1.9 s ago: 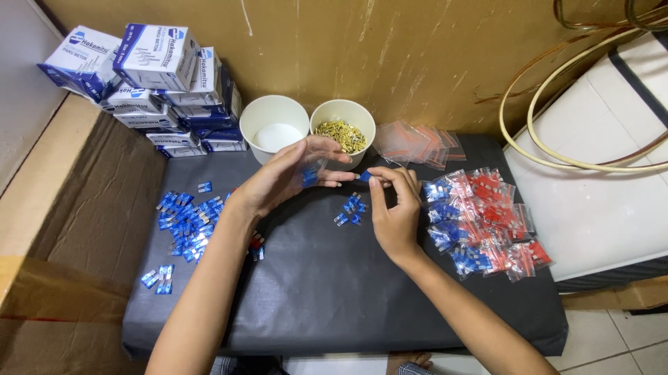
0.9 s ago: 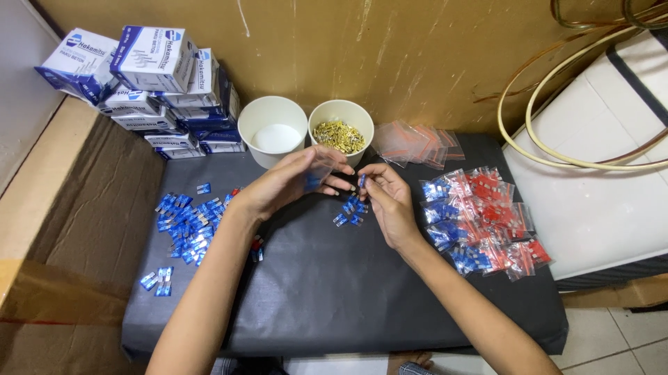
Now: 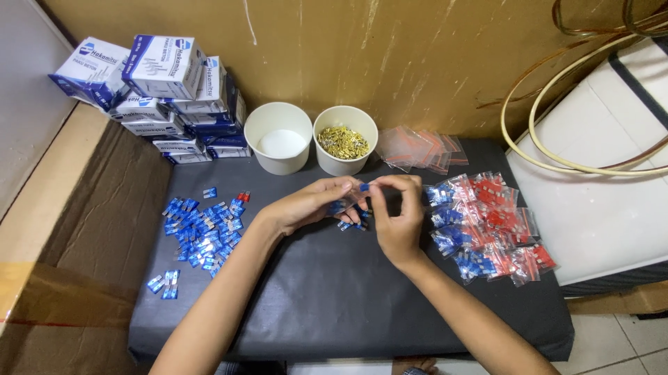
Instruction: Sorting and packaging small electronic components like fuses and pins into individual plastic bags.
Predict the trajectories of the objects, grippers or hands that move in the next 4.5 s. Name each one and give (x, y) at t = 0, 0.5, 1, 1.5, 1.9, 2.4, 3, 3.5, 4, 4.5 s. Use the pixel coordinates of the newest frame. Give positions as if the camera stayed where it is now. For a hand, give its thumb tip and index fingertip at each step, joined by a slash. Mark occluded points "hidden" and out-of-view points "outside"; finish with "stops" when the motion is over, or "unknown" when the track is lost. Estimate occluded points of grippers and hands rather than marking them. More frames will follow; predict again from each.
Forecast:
small clear zip bag: (340, 202) (327, 186) (329, 187) (335, 188) (343, 192) (338, 189) (331, 184) (337, 196) (340, 199) (333, 189)
blue blade fuse: (354, 214) (354, 214) (354, 209) (366, 181) (375, 183) hidden hidden hidden hidden hidden
blue blade fuse: (360, 208) (360, 208) (360, 208) (360, 208) (360, 208) (360, 208) (366, 197) (371, 187) hidden hidden
left hand: (348, 179)/(366, 193) (322, 152)/(353, 164) (323, 153)/(354, 165) (334, 160)/(359, 170) (344, 172)/(364, 180) (339, 165)/(361, 176) (326, 156)/(353, 165) (342, 177)/(361, 185) (345, 181)/(362, 194) (331, 161)/(355, 176)
right hand: (374, 185)/(378, 181) (370, 204)/(361, 188) (358, 212)/(361, 199) (372, 185)/(375, 180) (384, 181)/(383, 183) (370, 187)/(366, 178) (350, 217)/(351, 210) (380, 183)/(379, 182) (363, 195)/(356, 191) (371, 213)/(356, 216)

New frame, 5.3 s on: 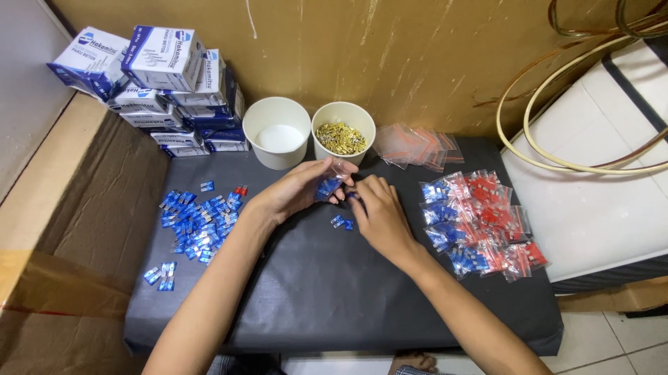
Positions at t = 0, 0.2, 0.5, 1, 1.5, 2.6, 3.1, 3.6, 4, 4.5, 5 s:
small clear zip bag: (330, 184) (330, 186) (336, 195) (333, 187) (329, 178) (339, 192) (339, 189) (306, 155) (307, 155) (310, 156) (314, 156)
blue blade fuse: (353, 196) (372, 175) (371, 175) hidden hidden hidden hidden hidden hidden hidden hidden
blue blade fuse: (337, 221) (337, 221) (337, 221) (337, 221) (340, 218) (373, 185) hidden hidden hidden hidden hidden
blue blade fuse: (349, 225) (349, 225) (349, 225) (349, 225) (349, 225) (349, 225) (349, 225) (354, 224) (358, 224) (354, 222) (346, 201)
left hand: (330, 154)/(353, 168) (333, 159)/(355, 170) (348, 177)/(364, 182) (335, 161)/(359, 172) (321, 150)/(351, 158) (346, 175)/(364, 181) (343, 169)/(362, 182) (278, 131)/(318, 121) (282, 129)/(322, 125) (286, 130)/(327, 128) (290, 130)/(331, 129)
right hand: (353, 200)/(349, 194) (375, 178)/(379, 158) (377, 177)/(379, 173) (369, 188)/(363, 176) (339, 225)/(340, 214) (375, 183)/(379, 183) (371, 186)/(366, 177) (344, 216)/(358, 208) (346, 217)/(358, 221) (339, 223)/(350, 218) (347, 207)/(346, 196)

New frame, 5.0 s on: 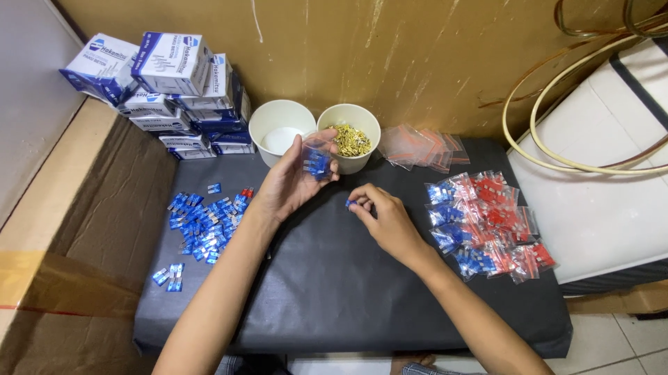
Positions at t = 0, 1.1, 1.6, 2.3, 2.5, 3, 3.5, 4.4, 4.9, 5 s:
small clear zip bag: (317, 158) (321, 160) (323, 163) (323, 163) (323, 163) (322, 163) (324, 163) (324, 164) (333, 176) (339, 182)
blue blade fuse: (350, 203) hidden hidden hidden hidden hidden hidden hidden (374, 175) (382, 173)
left hand: (294, 133)/(334, 131) (300, 136)/(337, 132) (304, 138)/(340, 135) (305, 139)/(341, 135) (304, 138)/(340, 135) (303, 138)/(339, 135) (305, 139)/(341, 135) (304, 137)/(340, 135) (325, 148)/(354, 153) (334, 158)/(359, 163)
right hand: (351, 209)/(350, 198) (349, 205)/(347, 199) (348, 203)/(346, 202) (347, 205)/(347, 205) (349, 206)/(349, 208) (350, 208)/(352, 211) (351, 202)/(350, 202) (352, 200)/(351, 200) (377, 180)/(380, 167) (385, 177)/(391, 166)

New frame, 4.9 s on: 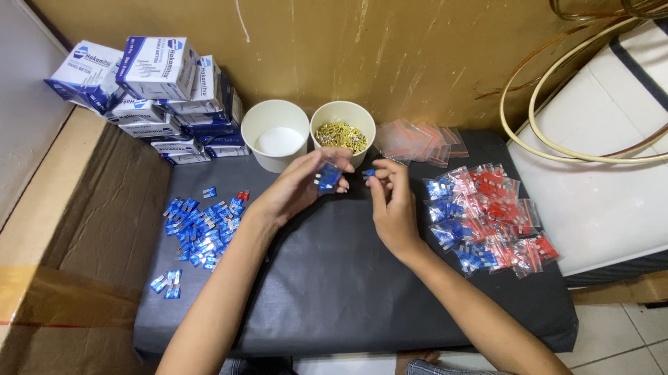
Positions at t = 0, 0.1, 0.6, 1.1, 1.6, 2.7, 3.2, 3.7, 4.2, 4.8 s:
small clear zip bag: (329, 175) (335, 181) (343, 199) (345, 197) (347, 202) (359, 206) (360, 204) (367, 193) (455, 176) (469, 178)
blue blade fuse: (369, 173) (378, 171) (360, 187) hidden hidden hidden hidden hidden hidden hidden
left hand: (318, 148)/(349, 151) (328, 157)/(354, 161) (349, 180)/(367, 188) (349, 179)/(365, 186) (355, 189)/(359, 188) (353, 194)/(353, 195) (353, 187)/(354, 199) (366, 197)/(366, 172) (428, 162)/(434, 155) (463, 212)/(473, 178)
right hand: (374, 178)/(376, 164) (381, 174)/(387, 163) (366, 185)/(362, 179) (356, 195)/(362, 197) (356, 189)/(363, 181) (362, 191)/(362, 191) (361, 189)/(363, 185) (382, 183)/(377, 174) (489, 174)/(490, 166) (498, 173)/(509, 172)

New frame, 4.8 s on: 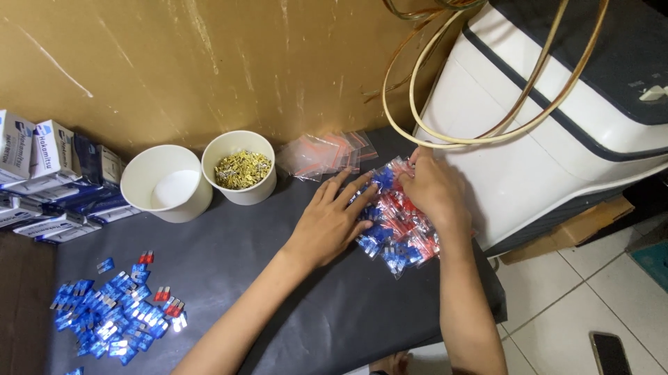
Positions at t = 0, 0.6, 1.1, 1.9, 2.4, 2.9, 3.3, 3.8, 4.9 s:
blue blade fuse: (104, 266) (104, 266) (104, 266) (108, 256) (157, 252) (243, 261) (249, 263) stops
blue blade fuse: hidden hidden (141, 264) (139, 265) (185, 243) (268, 248) (265, 248) stops
left hand: (371, 222)/(375, 186) (248, 243)/(250, 238) (102, 282)/(97, 256) (111, 267)/(108, 256) (151, 257)/(158, 249) (235, 261)/(244, 252) (137, 270)/(144, 254) (119, 277)/(116, 265) (156, 260)/(159, 242)
right hand: (402, 173)/(413, 169) (330, 197)/(340, 191) (161, 304)/(142, 290) (144, 278)/(126, 275) (179, 246)/(174, 244) (269, 244)/(266, 243) (229, 243)/(230, 244) (138, 333)/(125, 323) (193, 258)/(182, 254)

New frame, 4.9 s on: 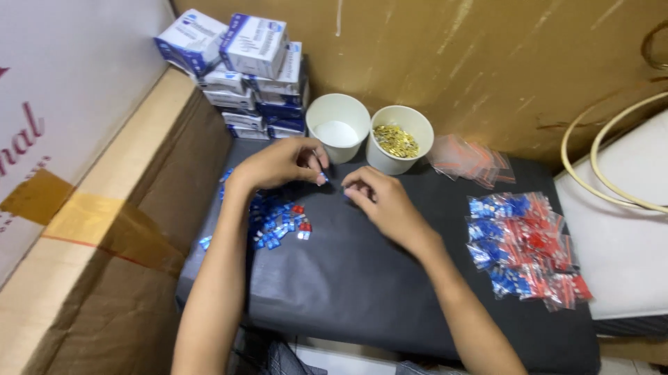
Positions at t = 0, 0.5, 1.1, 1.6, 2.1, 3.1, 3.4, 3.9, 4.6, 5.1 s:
blue blade fuse: (325, 176) (378, 214) (378, 208) (379, 204) (379, 204) (376, 203) (378, 203) stops
blue blade fuse: (348, 192) (371, 201) (395, 211) (395, 209) (393, 204) stops
left hand: (321, 183)/(324, 170) (383, 207)/(387, 197) (373, 214)/(372, 205) (372, 204)/(380, 200) (371, 209)/(370, 198) (369, 208)/(366, 197) (369, 207)/(366, 198) (370, 207)/(369, 197) stops
right hand: (350, 195)/(345, 188) (404, 215)/(399, 203) (400, 221)/(393, 204) (402, 213)/(394, 199) (398, 201)/(392, 191) (400, 210)/(393, 194) stops

